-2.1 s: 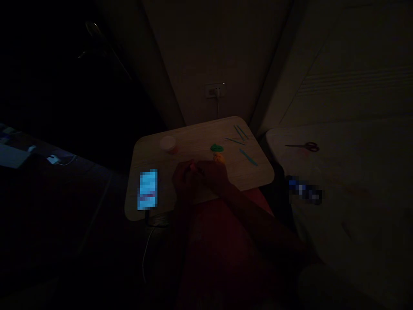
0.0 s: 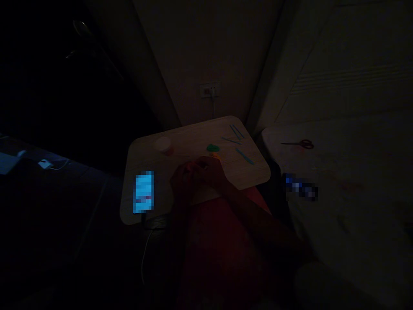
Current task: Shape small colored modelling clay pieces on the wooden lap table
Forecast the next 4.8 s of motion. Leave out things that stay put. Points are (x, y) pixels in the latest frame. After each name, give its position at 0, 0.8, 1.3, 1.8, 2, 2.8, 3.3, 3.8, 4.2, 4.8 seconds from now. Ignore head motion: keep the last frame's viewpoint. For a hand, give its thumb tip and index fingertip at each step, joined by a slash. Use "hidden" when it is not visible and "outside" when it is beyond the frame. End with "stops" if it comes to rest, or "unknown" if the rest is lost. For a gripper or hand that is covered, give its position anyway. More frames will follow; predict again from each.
pink modelling clay piece: (190, 166) (189, 172) hidden hidden hidden (194, 170) (203, 159) (202, 160) (197, 160) (194, 165)
left hand: (192, 169)/(192, 164) (188, 171)/(194, 174) (186, 170)/(194, 174) unknown
right hand: (189, 164)/(191, 169) (187, 170)/(193, 175) (186, 173)/(187, 175) (186, 177)/(186, 178) (186, 176)/(186, 178) (194, 174)/(194, 178) (197, 161)/(203, 170) (197, 158)/(203, 169) (197, 158)/(195, 165) (194, 164)/(190, 172)

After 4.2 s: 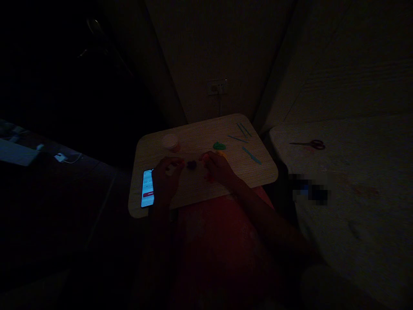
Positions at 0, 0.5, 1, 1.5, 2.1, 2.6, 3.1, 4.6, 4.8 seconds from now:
pink modelling clay piece: (203, 158) (200, 162) (198, 164) (195, 166) (199, 165) (197, 167) stops
left hand: (183, 163)/(182, 163) (202, 163)/(199, 167) (200, 165)/(193, 162) (200, 165)/(191, 165) (201, 166)/(201, 166) (201, 168)/(200, 169) (197, 164)/(196, 167) (193, 165)/(197, 174) (193, 164)/(199, 171)
right hand: (204, 155)/(201, 163) (200, 162)/(195, 170) (199, 166)/(193, 170) (200, 171)/(190, 168) (203, 165)/(202, 164) (199, 166)/(199, 167) (196, 167)/(199, 163) (199, 165)/(202, 170) (200, 162)/(202, 167)

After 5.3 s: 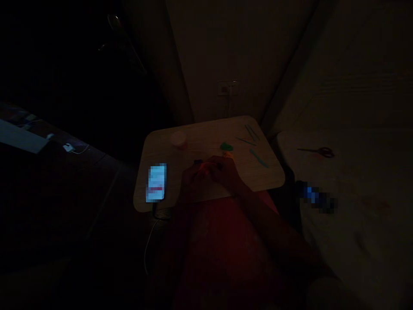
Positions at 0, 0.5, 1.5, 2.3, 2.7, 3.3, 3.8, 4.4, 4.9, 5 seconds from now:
pink modelling clay piece: (205, 169) (178, 146) (173, 130) (175, 132) (205, 155) (213, 161) (208, 162) (201, 163) stops
left hand: (206, 168)/(211, 168) (176, 147)/(179, 155) (178, 126)/(171, 128) (173, 131)/(172, 133) (205, 154)/(205, 156) (214, 161)/(212, 164) (210, 161)/(208, 162) (204, 160)/(201, 162) (203, 159)/(198, 158) (203, 159)/(201, 161)
right hand: (205, 164)/(206, 170) (212, 156)/(206, 154) (213, 159)/(207, 162) (215, 157)/(209, 158) (213, 154)/(208, 154) (213, 158)/(215, 163) (210, 161)/(205, 162) (198, 166)/(199, 167) (201, 164)/(201, 168) (202, 164)/(201, 168)

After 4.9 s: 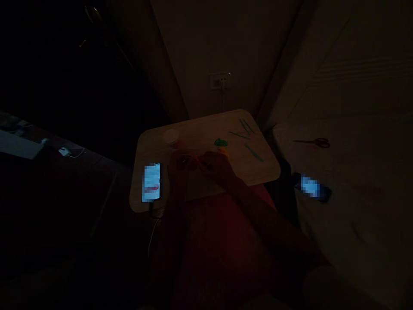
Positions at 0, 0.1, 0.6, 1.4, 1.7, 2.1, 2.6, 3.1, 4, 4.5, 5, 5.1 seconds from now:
thin wooden stick: hidden hidden hidden hidden hidden hidden hidden hidden (206, 160) (212, 158) (216, 148) (211, 151)
left hand: (197, 156)/(192, 156) (196, 156)/(195, 159) (204, 165)/(203, 165) (200, 162)/(201, 167) (203, 164)/(204, 164) (203, 164)/(202, 165) (201, 166)/(201, 166) (204, 165)/(201, 158) (197, 162)/(194, 158) (196, 161)/(195, 162) (200, 162)/(199, 161) (200, 162)/(199, 161)
right hand: (195, 161)/(196, 166) (196, 162)/(195, 166) (196, 162)/(208, 168) (195, 163)/(194, 164) (202, 157)/(199, 158) (198, 163)/(194, 167) (193, 168)/(194, 168) (200, 158)/(200, 162) (206, 167)/(201, 161) (216, 158)/(212, 160) (215, 157)/(212, 156) (212, 159)/(208, 153)

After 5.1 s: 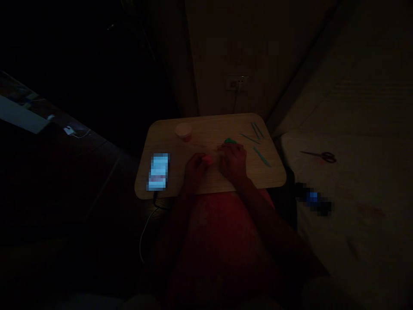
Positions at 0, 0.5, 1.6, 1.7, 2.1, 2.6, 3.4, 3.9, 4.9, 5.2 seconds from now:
thin wooden stick: (220, 150) (200, 145) stops
left hand: (209, 158)/(207, 157) (202, 156)/(200, 163) (206, 158)/(207, 162) (204, 158)/(206, 162) (201, 156)/(199, 156) (208, 160)/(211, 160) (202, 157)/(204, 168) (204, 158)/(209, 164) stops
right hand: (220, 157)/(217, 151) (202, 162)/(200, 156) (203, 164)/(203, 167) (202, 164)/(203, 165) (205, 160)/(204, 161) (206, 160)/(213, 160) (201, 168)/(202, 158) (206, 160)/(204, 156) (210, 157)/(204, 159) (204, 161)/(205, 161)

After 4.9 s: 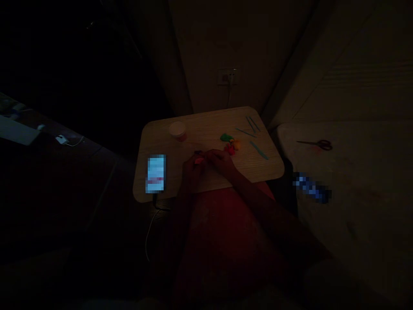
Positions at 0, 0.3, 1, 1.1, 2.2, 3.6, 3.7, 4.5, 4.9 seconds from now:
pink modelling clay piece: (199, 160) (203, 160) (207, 156) (206, 156) (209, 159) stops
right hand: (206, 154)/(201, 157) (201, 159)/(202, 159) (205, 156)/(207, 154) (205, 156)/(206, 155) (209, 157)/(207, 161) (205, 158)/(208, 166) stops

